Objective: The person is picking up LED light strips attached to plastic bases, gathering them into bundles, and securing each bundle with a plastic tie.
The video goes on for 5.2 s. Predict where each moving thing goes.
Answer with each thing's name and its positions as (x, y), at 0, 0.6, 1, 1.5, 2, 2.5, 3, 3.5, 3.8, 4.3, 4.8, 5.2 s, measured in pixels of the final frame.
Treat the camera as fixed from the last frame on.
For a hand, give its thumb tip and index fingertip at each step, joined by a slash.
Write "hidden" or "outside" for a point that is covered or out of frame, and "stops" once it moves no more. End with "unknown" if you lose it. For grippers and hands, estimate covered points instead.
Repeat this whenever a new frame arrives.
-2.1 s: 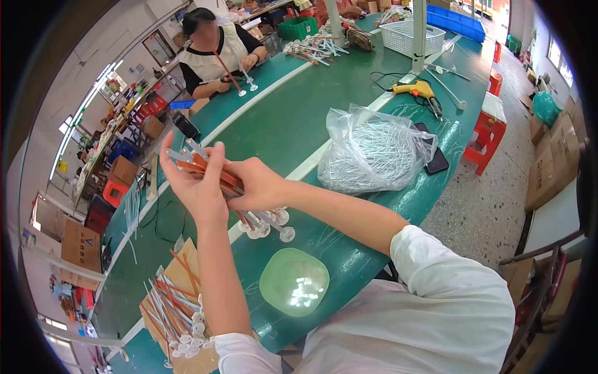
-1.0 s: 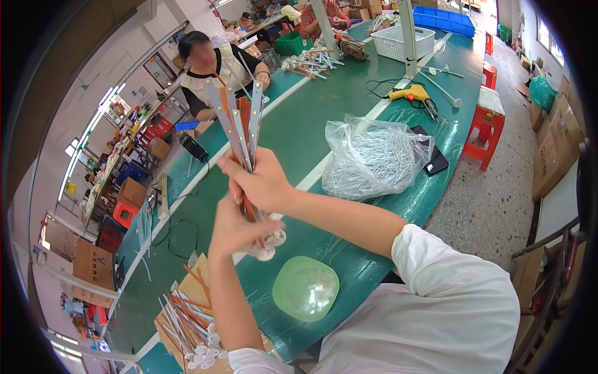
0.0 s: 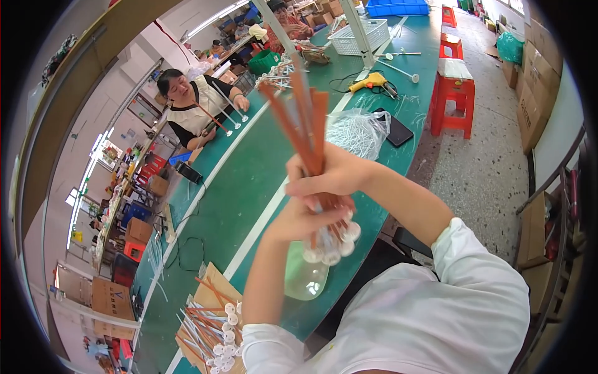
bundle of LED strips with white bases: (316, 173) (291, 191) (278, 180) (293, 186) (307, 188) (307, 192) (307, 197) (302, 188) (302, 189) (279, 176) (276, 156) (303, 170)
left hand: (344, 213)/(345, 206) (318, 201)/(311, 189) (298, 176)/(282, 161) (264, 145)/(267, 144) (295, 150)/(301, 155) (280, 147)/(287, 157) (271, 148)/(276, 161) (276, 142)/(285, 155) (272, 141)/(280, 152) (226, 112)/(249, 135) (264, 100)/(278, 100) (325, 194)/(308, 173)
right hand: (286, 189)/(303, 191) (284, 209)/(280, 191) (245, 180)/(264, 169) (230, 179)/(225, 153) (254, 204)/(257, 175) (260, 203)/(257, 182) (259, 200)/(258, 180) (268, 211)/(260, 187) (266, 206)/(267, 183) (300, 119)/(290, 110) (262, 182)/(271, 188) (279, 133)/(273, 152)

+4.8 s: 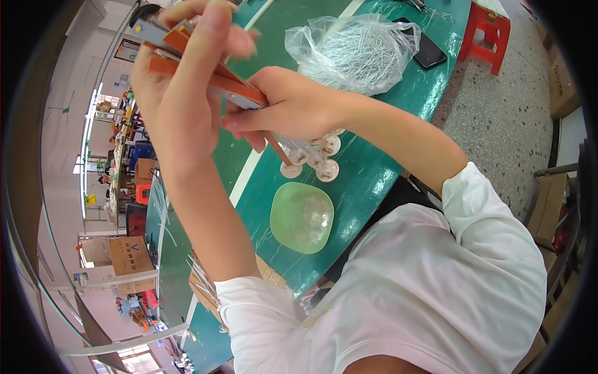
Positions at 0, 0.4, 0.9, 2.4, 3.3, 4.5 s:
bundle of LED strips with white bases: (238, 95) (292, 104) (378, 94) (385, 213) (392, 211) (390, 218)
left hand: (188, 14)/(223, 5) (327, 137)/(303, 102) (400, 153)/(394, 126) (394, 229)/(405, 222) (399, 224)/(410, 219) (397, 232)/(403, 211)
right hand: (230, 130)/(246, 134) (244, 55)/(241, 84) (349, 106)/(365, 115) (386, 34)/(385, 28) (370, 28)/(364, 25) (412, 219)/(404, 217)

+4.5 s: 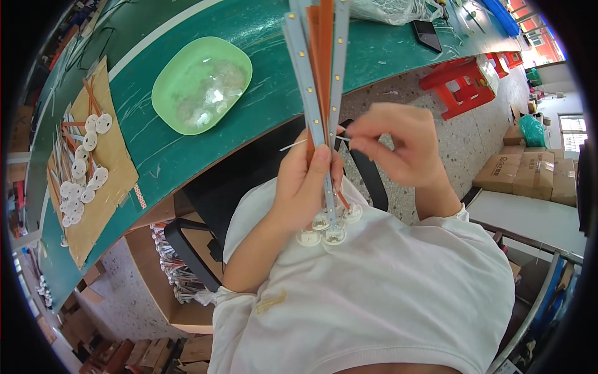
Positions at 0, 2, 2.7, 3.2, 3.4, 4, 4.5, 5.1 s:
bundle of LED strips with white bases: (322, 126) (298, 140) (305, 145) (312, 147) (309, 150) (311, 146) (148, 254) (159, 284)
white twist tie: (336, 137) (303, 156) (313, 161) (316, 162) (316, 164) (311, 164) hidden hidden
left hand: (327, 146)/(341, 128) (293, 151)/(314, 151) (303, 157)/(312, 156) (312, 161)/(319, 158) (312, 162)/(318, 161) (309, 165)/(302, 146) (68, 237)/(81, 191) (160, 280)/(162, 288)
right hand: (358, 135)/(354, 122) (328, 157)/(315, 144) (320, 153)/(320, 171) (328, 168)/(325, 162) (326, 155)/(323, 150) (324, 157)/(322, 159) (154, 103)/(160, 81) (126, 177)/(121, 172)

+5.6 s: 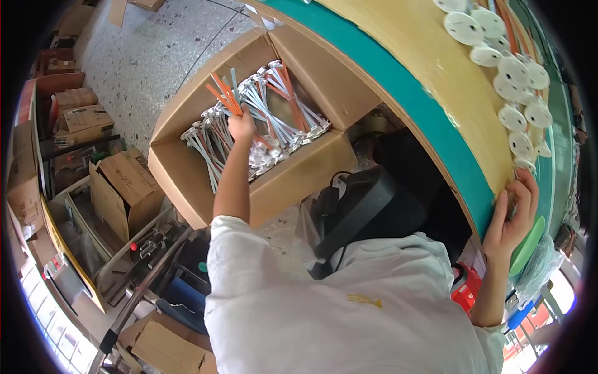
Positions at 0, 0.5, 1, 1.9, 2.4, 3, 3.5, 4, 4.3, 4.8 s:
bundle of LED strips with white bases: (243, 120) (271, 124) (271, 122) hidden hidden hidden hidden hidden hidden hidden
left hand: (246, 103)/(245, 114) (284, 121)/(274, 125) (282, 123)/(270, 124) (292, 173)/(283, 161) (290, 170)/(281, 161) (287, 169)/(279, 156) stops
right hand: (511, 192)/(511, 185) (510, 203)/(513, 201) (512, 200)/(515, 201) (490, 190)/(501, 193) (537, 52)/(538, 76) (517, 43)/(517, 39) unknown

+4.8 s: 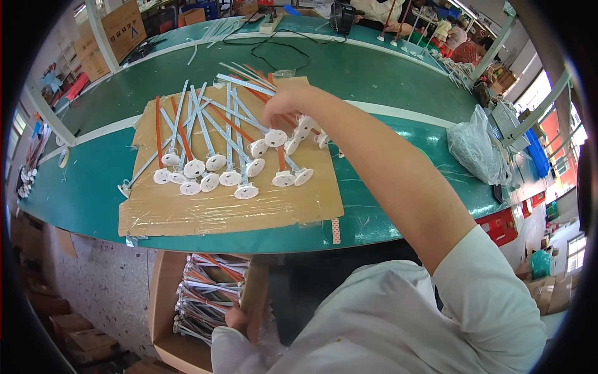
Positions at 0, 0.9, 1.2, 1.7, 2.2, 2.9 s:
bundle of LED strips with white bases: (285, 105) (299, 85) (293, 69) (283, 78) (327, 96) (441, 68)
left hand: (252, 308)/(238, 305) (252, 307)/(237, 305) (252, 308)/(238, 306) (253, 308)/(238, 306) (251, 308)/(237, 306) (325, 280)/(301, 260)
right hand: (262, 126)/(277, 118) (284, 90)/(289, 90) (284, 75)/(291, 79) (274, 90)/(290, 89) (325, 112)/(335, 105) (399, 84)/(399, 84)

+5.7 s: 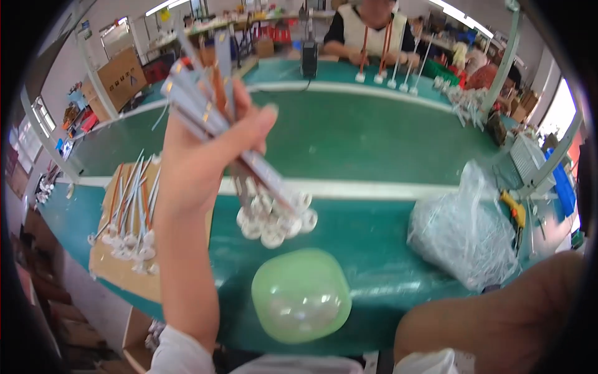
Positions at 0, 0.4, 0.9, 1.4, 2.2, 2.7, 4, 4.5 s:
bundle of LED strips with white bases: (238, 154) (221, 160) (230, 165) (217, 182) (371, 152) (384, 174) outside (360, 373)
left hand: (255, 115)/(242, 92) (242, 93)/(224, 86) (245, 93)/(256, 101) (245, 92)/(224, 96) (350, 231)/(334, 152) (339, 243)/(347, 223) outside outside

